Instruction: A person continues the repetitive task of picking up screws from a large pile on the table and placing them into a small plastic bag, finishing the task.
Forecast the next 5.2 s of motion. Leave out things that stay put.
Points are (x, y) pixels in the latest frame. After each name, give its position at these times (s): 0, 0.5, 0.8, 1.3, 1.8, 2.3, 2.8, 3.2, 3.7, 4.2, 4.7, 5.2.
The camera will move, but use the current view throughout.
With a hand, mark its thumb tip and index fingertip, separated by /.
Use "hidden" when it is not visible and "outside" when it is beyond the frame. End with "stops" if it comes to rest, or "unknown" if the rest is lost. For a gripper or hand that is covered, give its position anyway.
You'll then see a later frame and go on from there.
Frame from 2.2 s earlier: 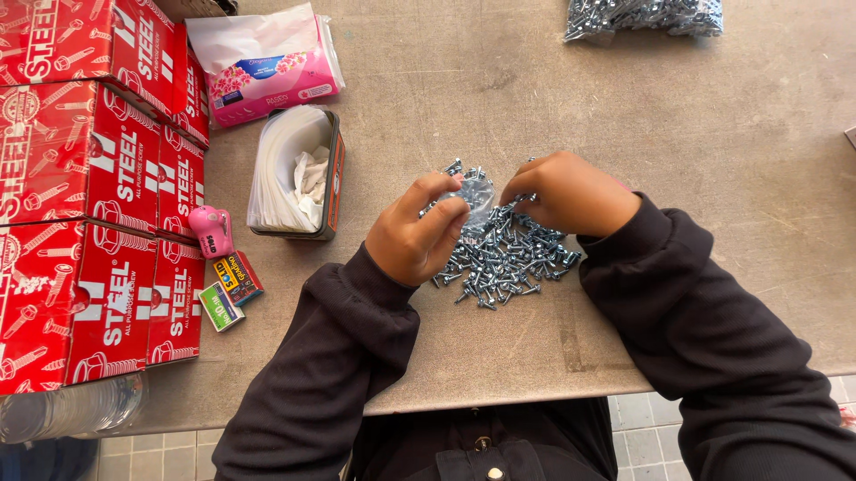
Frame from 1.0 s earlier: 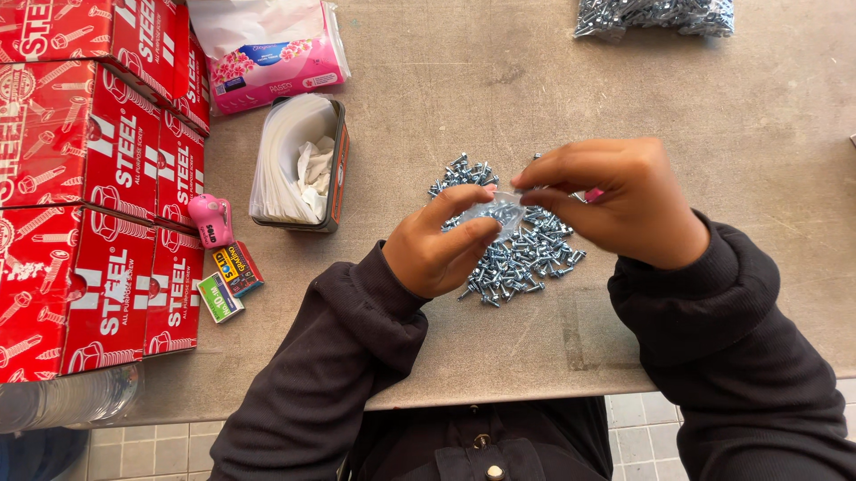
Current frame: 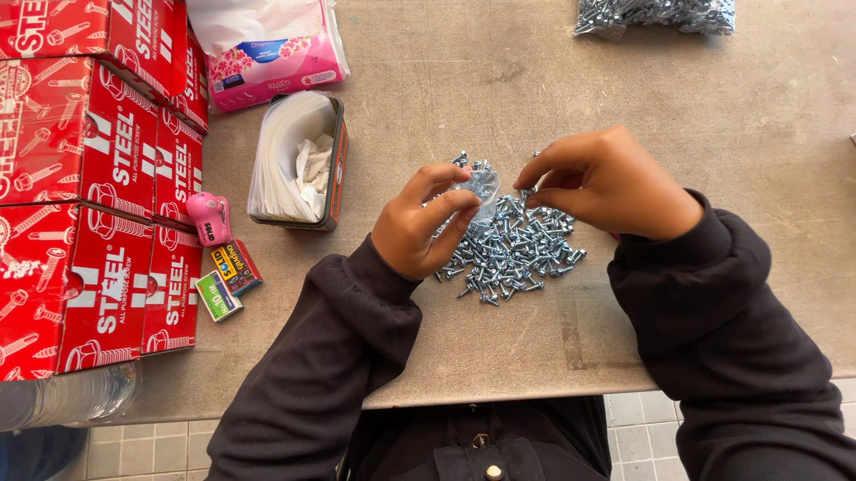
small silver screw: hidden hidden (507, 203) (516, 179) (514, 178) hidden hidden hidden hidden hidden hidden hidden
left hand: (470, 207)/(475, 205) (469, 208)/(475, 209) (470, 209)/(475, 210) (477, 217)/(487, 214) (478, 219)/(488, 217) (474, 218)/(485, 215) (479, 220)/(490, 216) (477, 218)/(486, 217) stops
right hand: (532, 202)/(519, 188) (509, 218)/(503, 199) (513, 206)/(507, 196) (516, 192)/(506, 169) (519, 177)/(508, 159) (515, 202)/(512, 201) (508, 184)/(508, 177) (512, 210)/(502, 181) (508, 208)/(501, 208) (506, 218)/(511, 212) (502, 192)/(499, 182) (502, 227)/(504, 208)

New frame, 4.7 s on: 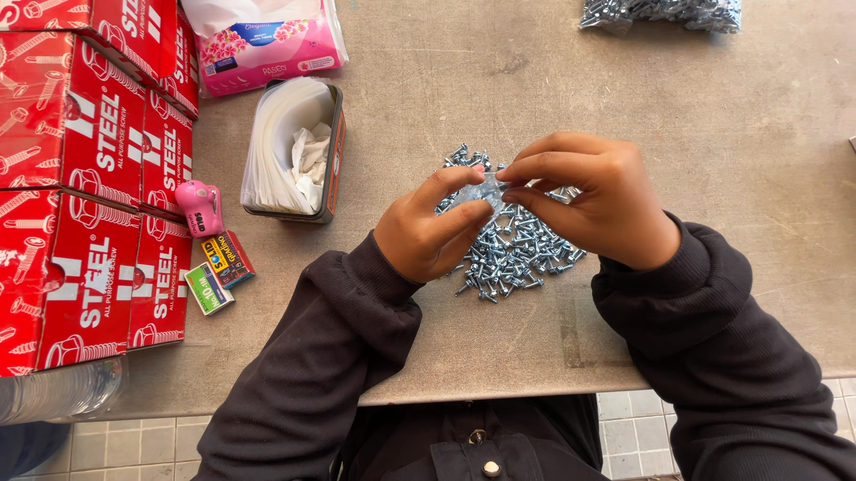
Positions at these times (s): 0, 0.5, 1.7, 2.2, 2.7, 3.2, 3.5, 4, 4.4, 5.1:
small silver screw: hidden hidden (525, 177) (508, 183) hidden hidden hidden hidden hidden hidden
small silver screw: hidden hidden hidden hidden hidden (505, 220) (521, 205) hidden hidden hidden
right hand: (508, 187)/(506, 177) (504, 222)/(507, 203) (531, 189)/(525, 171) (516, 192)/(506, 164) (525, 208)/(515, 195) (516, 221)/(512, 216) (533, 208)/(524, 199) (525, 202)/(513, 189) (498, 250)/(504, 235) (522, 219)/(510, 206)

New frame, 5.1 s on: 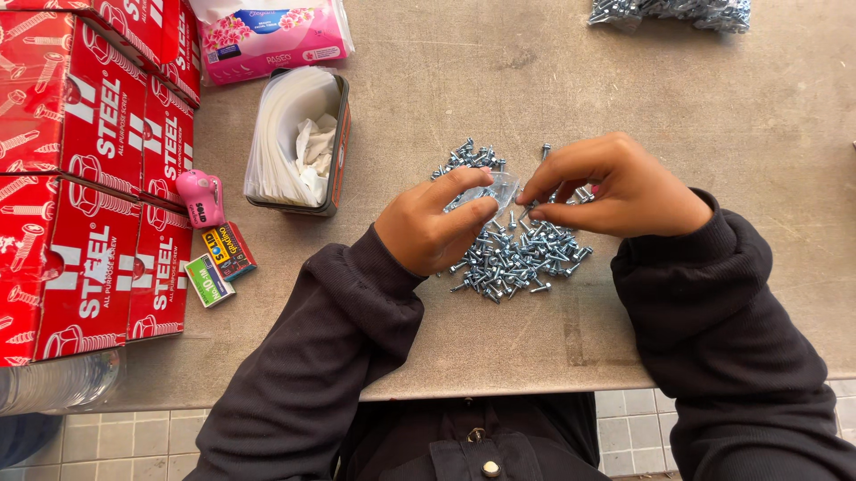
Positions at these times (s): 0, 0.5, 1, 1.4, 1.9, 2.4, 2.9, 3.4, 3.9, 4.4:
small silver screw: (526, 211) (529, 175) hidden hidden hidden hidden hidden hidden hidden hidden
small silver screw: hidden hidden hidden (519, 230) (506, 178) hidden hidden hidden hidden hidden
right hand: (531, 216)/(520, 204) (535, 179)/(525, 164) (516, 240)/(519, 228) (536, 223)/(525, 217) (518, 180)/(513, 171) (511, 223)/(515, 213) (510, 227)/(516, 220) (529, 189)/(522, 183) (516, 205)/(520, 182) (517, 206)/(517, 197)

